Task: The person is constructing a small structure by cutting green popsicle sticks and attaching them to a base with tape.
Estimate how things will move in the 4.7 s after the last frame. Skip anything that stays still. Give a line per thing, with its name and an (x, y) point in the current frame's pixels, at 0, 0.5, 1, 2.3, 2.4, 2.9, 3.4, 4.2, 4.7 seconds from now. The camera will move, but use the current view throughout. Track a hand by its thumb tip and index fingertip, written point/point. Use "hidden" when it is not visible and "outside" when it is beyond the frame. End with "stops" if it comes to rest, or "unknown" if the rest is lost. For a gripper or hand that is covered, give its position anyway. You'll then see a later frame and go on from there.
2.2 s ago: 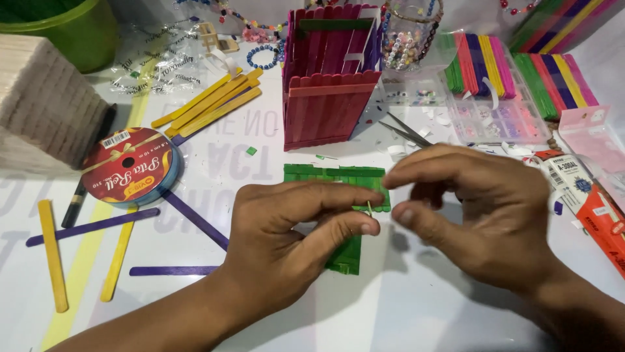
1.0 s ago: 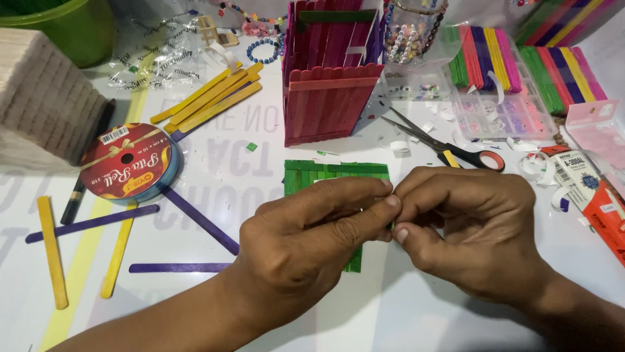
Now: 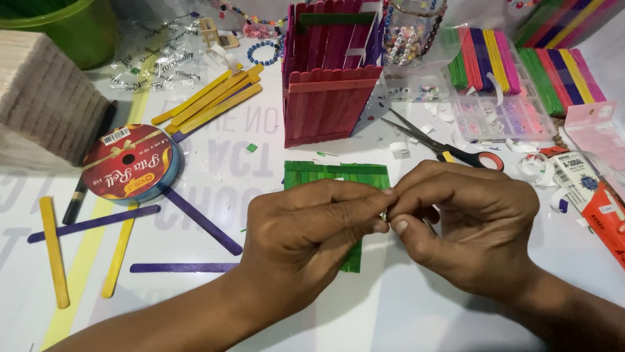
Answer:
green popsicle stick: (385, 215) (391, 212) (392, 217) (390, 222) (389, 222) (376, 196) (375, 197) (371, 210) (389, 214)
white tape backing strip: hidden hidden hidden hidden hidden (376, 196) (375, 197) (371, 210) (389, 214)
left hand: (372, 220)/(386, 197) (380, 221)/(389, 190) (376, 220)/(387, 195) (388, 238)/(389, 209) (386, 237)/(391, 210) (371, 205)/(371, 184) (358, 199)/(366, 192) (350, 200)/(355, 209) (378, 224)/(391, 201)
right hand: (391, 216)/(396, 219) (393, 221)/(397, 218) (399, 220)/(405, 223) (394, 217)/(408, 226) (392, 214)/(409, 226) (388, 197)/(392, 196) (385, 201)/(389, 195) (384, 214)/(386, 215) (401, 215)/(400, 218)

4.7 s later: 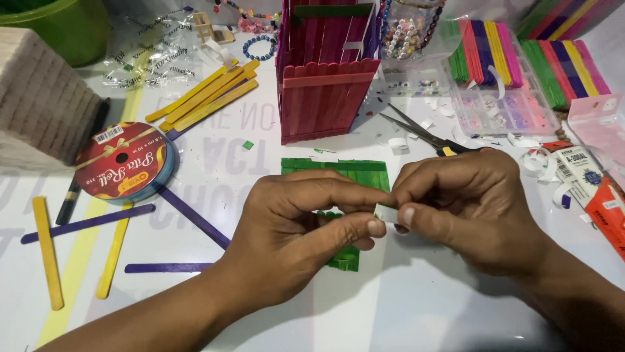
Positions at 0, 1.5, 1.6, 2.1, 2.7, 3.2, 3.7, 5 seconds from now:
green popsicle stick: (387, 213) (380, 216) (379, 216) (388, 229) (393, 232) (390, 224) (385, 186) (391, 186)
white tape backing strip: (387, 213) hidden hidden hidden hidden hidden hidden (391, 184)
left hand: (376, 224)/(389, 200) (379, 229)/(375, 204) (379, 227)/(375, 207) (381, 235)/(382, 211) (386, 235)/(391, 212) (385, 238)/(394, 206) (361, 192)/(381, 176) (351, 181)/(364, 182)
right hand: (399, 214)/(398, 217) (377, 218)/(391, 210) (377, 220)/(390, 218) (388, 224)/(399, 233) (393, 231)/(406, 238) (381, 222)/(400, 228) (377, 197)/(387, 176) (392, 194)/(385, 210)

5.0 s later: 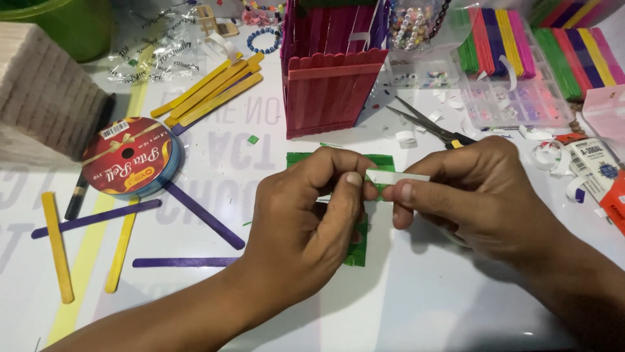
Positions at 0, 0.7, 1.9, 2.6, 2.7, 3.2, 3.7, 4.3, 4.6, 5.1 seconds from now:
green popsicle stick: (395, 179) (401, 180) (385, 209) (396, 221) (395, 224) (398, 206) (368, 172) (347, 150) (355, 157) (365, 167)
white tape backing strip: (395, 177) (401, 179) hidden hidden hidden (411, 209) (428, 162) (433, 137) (434, 129) (434, 129)
left hand: (354, 174)/(367, 175) (376, 194)/(378, 188) (378, 207)/(392, 181) (384, 216)/(393, 199) (385, 214)/(395, 201) (398, 224)/(404, 194) (364, 178)/(369, 171) (341, 155)/(346, 145) (348, 163)/(352, 152) (355, 172)/(363, 157)
right hand: (396, 187)/(389, 204) (405, 190)/(394, 196) (389, 212)/(394, 202) (400, 222)/(409, 229) (404, 220)/(411, 226) (405, 200)/(420, 215) (434, 161)/(441, 167) (452, 133)/(450, 134) (455, 134)/(444, 131) (440, 128)/(456, 128)

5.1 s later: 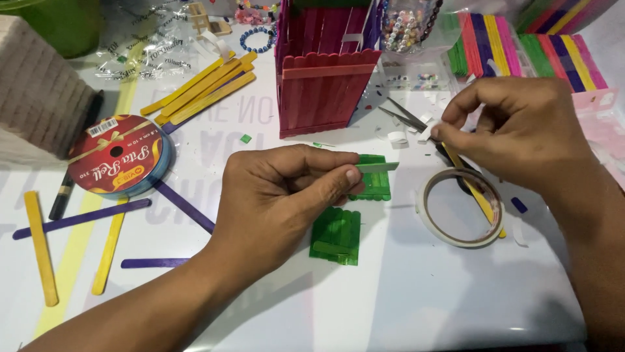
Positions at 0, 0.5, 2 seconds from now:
green popsicle stick: (361, 168) (385, 187) (386, 218)
left hand: (352, 174)/(359, 159) (364, 203)/(368, 181) (350, 218)/(375, 211)
right hand: (433, 130)/(449, 130) (416, 186)/(399, 186) (406, 229)/(392, 214)

